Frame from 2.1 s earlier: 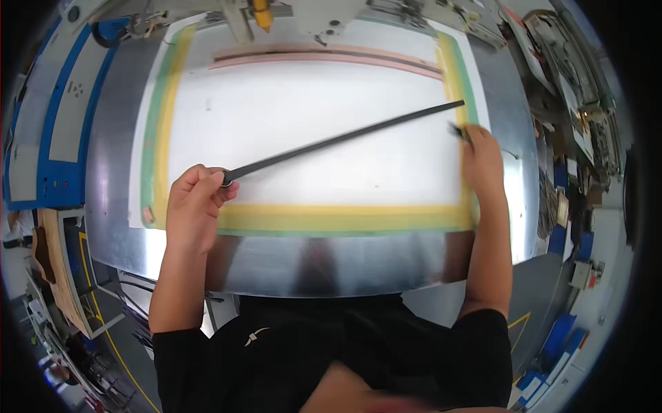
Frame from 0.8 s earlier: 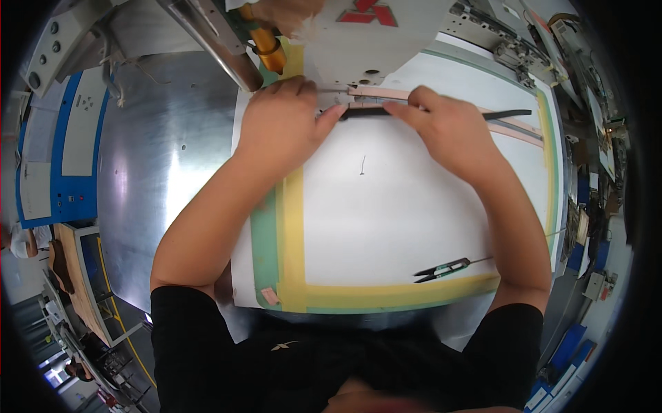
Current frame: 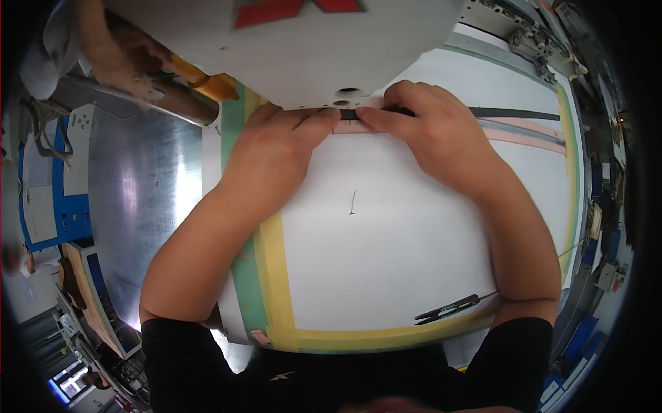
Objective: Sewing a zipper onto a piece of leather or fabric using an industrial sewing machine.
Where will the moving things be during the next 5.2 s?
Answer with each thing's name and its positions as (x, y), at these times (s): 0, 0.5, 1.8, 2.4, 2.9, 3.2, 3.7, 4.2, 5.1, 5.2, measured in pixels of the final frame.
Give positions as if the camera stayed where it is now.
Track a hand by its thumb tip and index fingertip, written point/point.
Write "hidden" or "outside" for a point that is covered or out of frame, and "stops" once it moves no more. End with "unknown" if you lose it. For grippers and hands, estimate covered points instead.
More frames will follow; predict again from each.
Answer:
black strap with metal clasp: (445, 113) (443, 112) (442, 112) (447, 108) (454, 114) (432, 111) (447, 110) (464, 116) (423, 113) (425, 116)
left hand: (309, 131)/(329, 112) (301, 136)/(334, 114) (314, 149)/(337, 113) (316, 149)/(341, 111) (326, 149)/(344, 114) (320, 143)/(339, 105) (307, 140)/(324, 104) (311, 145)/(328, 107) (293, 160)/(302, 130) (293, 171)/(301, 145)
right hand: (401, 129)/(372, 116) (402, 130)/(374, 117) (400, 130)/(373, 118) (412, 128)/(377, 116) (373, 105)/(392, 78) (464, 118)/(485, 92) (537, 131)/(553, 118) (561, 135)/(571, 128) (436, 143)/(427, 120) (383, 145)/(374, 122)

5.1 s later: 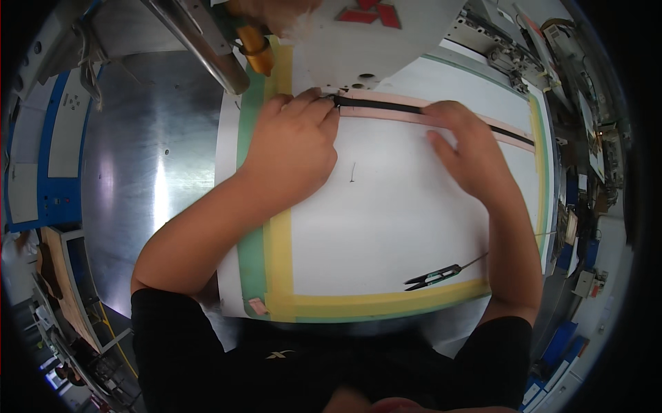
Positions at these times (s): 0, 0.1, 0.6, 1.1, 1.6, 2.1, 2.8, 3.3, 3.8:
left hand: (321, 139)/(332, 114) (321, 148)/(331, 126) (335, 142)/(332, 95) (339, 149)/(336, 103) (341, 150)/(334, 101) stops
right hand: (436, 135)/(430, 118) (396, 133)/(390, 115) (380, 134)/(372, 121) (381, 135)/(377, 126) (382, 131)/(374, 121) (380, 135)/(374, 125) stops

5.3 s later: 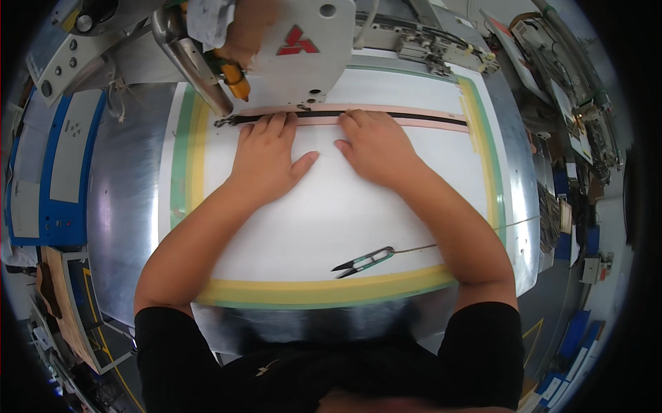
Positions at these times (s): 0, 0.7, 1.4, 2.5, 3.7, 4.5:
black strap with metal clasp: (331, 114) (349, 113) (333, 111) (297, 112) (251, 118) (260, 116)
left hand: (310, 156)/(293, 116) (312, 155)/(294, 114) (359, 149)/(340, 110) (347, 151)/(324, 111) (359, 155)/(342, 115) (263, 149)/(234, 120)
right hand: (341, 143)/(346, 127) (402, 143)/(411, 120) (381, 140)/(389, 116) (389, 143)/(398, 116) (371, 142)/(368, 117) (401, 153)/(397, 130)

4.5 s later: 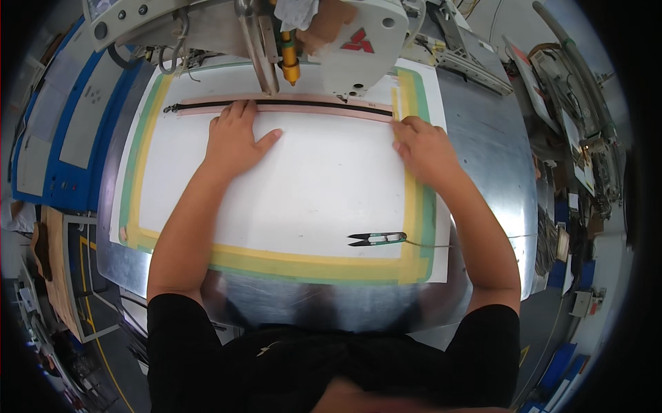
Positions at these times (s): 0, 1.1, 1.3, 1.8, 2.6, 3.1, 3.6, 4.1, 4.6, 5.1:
black strap with metal clasp: (274, 102) (274, 101) (273, 101) (271, 102) (280, 101) (290, 103) (301, 101) (293, 103) (297, 101) (286, 106)
black and green thread snips: (378, 239) (392, 118) (387, 116) (378, 113) (388, 87) (357, 95) (358, 97) (354, 98) (356, 98) (346, 100)
left hand: (273, 131)/(251, 103) (272, 126)/(253, 106) (272, 127)/(253, 107) (271, 126)/(252, 106) (267, 125)/(249, 107) (253, 128)/(239, 104) (256, 129)/(240, 103) stops
right hand: (395, 148)/(394, 127) (389, 125)/(392, 110) (388, 122)/(390, 108) (380, 120)/(381, 109) (378, 91)/(373, 93) (356, 95)/(358, 92) (356, 98)/(363, 92) (360, 97)/(355, 89) (354, 99)/(352, 81) (354, 100)/(356, 74)

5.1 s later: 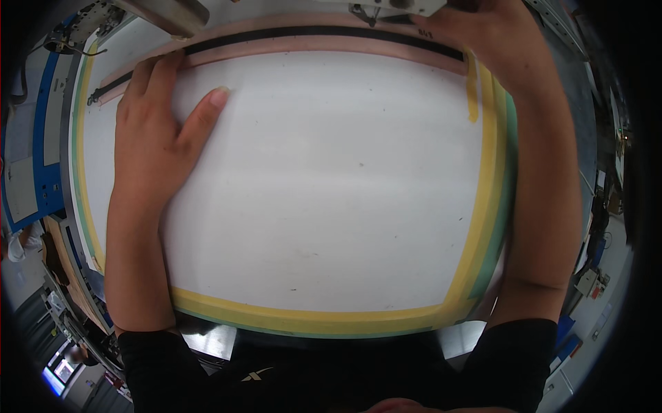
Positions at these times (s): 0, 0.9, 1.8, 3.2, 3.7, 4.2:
black strap with metal clasp: (277, 32) (254, 36) (216, 47) (227, 35) (231, 32) (226, 38)
black and green thread snips: (408, 20) (402, 168) (407, 143) stops
left hand: (226, 87)/(188, 46) (227, 88)/(194, 55) (245, 78)/(209, 44) (257, 70)/(221, 45) stops
right hand: (429, 21)/outside (406, 149)/(393, 127) (71, 376)/(61, 370) unknown

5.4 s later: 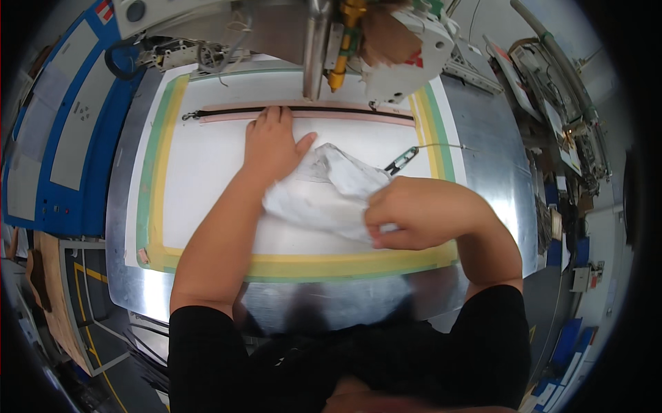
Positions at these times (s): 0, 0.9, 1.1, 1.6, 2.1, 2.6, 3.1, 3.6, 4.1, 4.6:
black strap with metal clasp: (298, 108) (315, 107) (324, 107) (325, 110) (306, 112) stops
stained white rag: (331, 194) (422, 193) (421, 193) (424, 189) (414, 180) (416, 173) (417, 173) (415, 177) stops
left hand: (310, 136)/(287, 110) (347, 101)/(348, 92) (362, 98)/(371, 97) (355, 106)/(357, 101) (342, 105)/(333, 92) (345, 106)/(338, 93) (342, 109)/(338, 98) (328, 108)/(325, 103) (324, 115)/(323, 108) (330, 109)/(329, 102)
right hand: (378, 241)/(384, 230) (433, 125)/(426, 111) (429, 122)/(418, 110) (430, 123)/(421, 115) (386, 99)/(382, 86) (374, 118)/(367, 96) (389, 122)/(380, 111) (381, 114)/(377, 105) (379, 113)/(375, 103) (389, 109)/(387, 104)

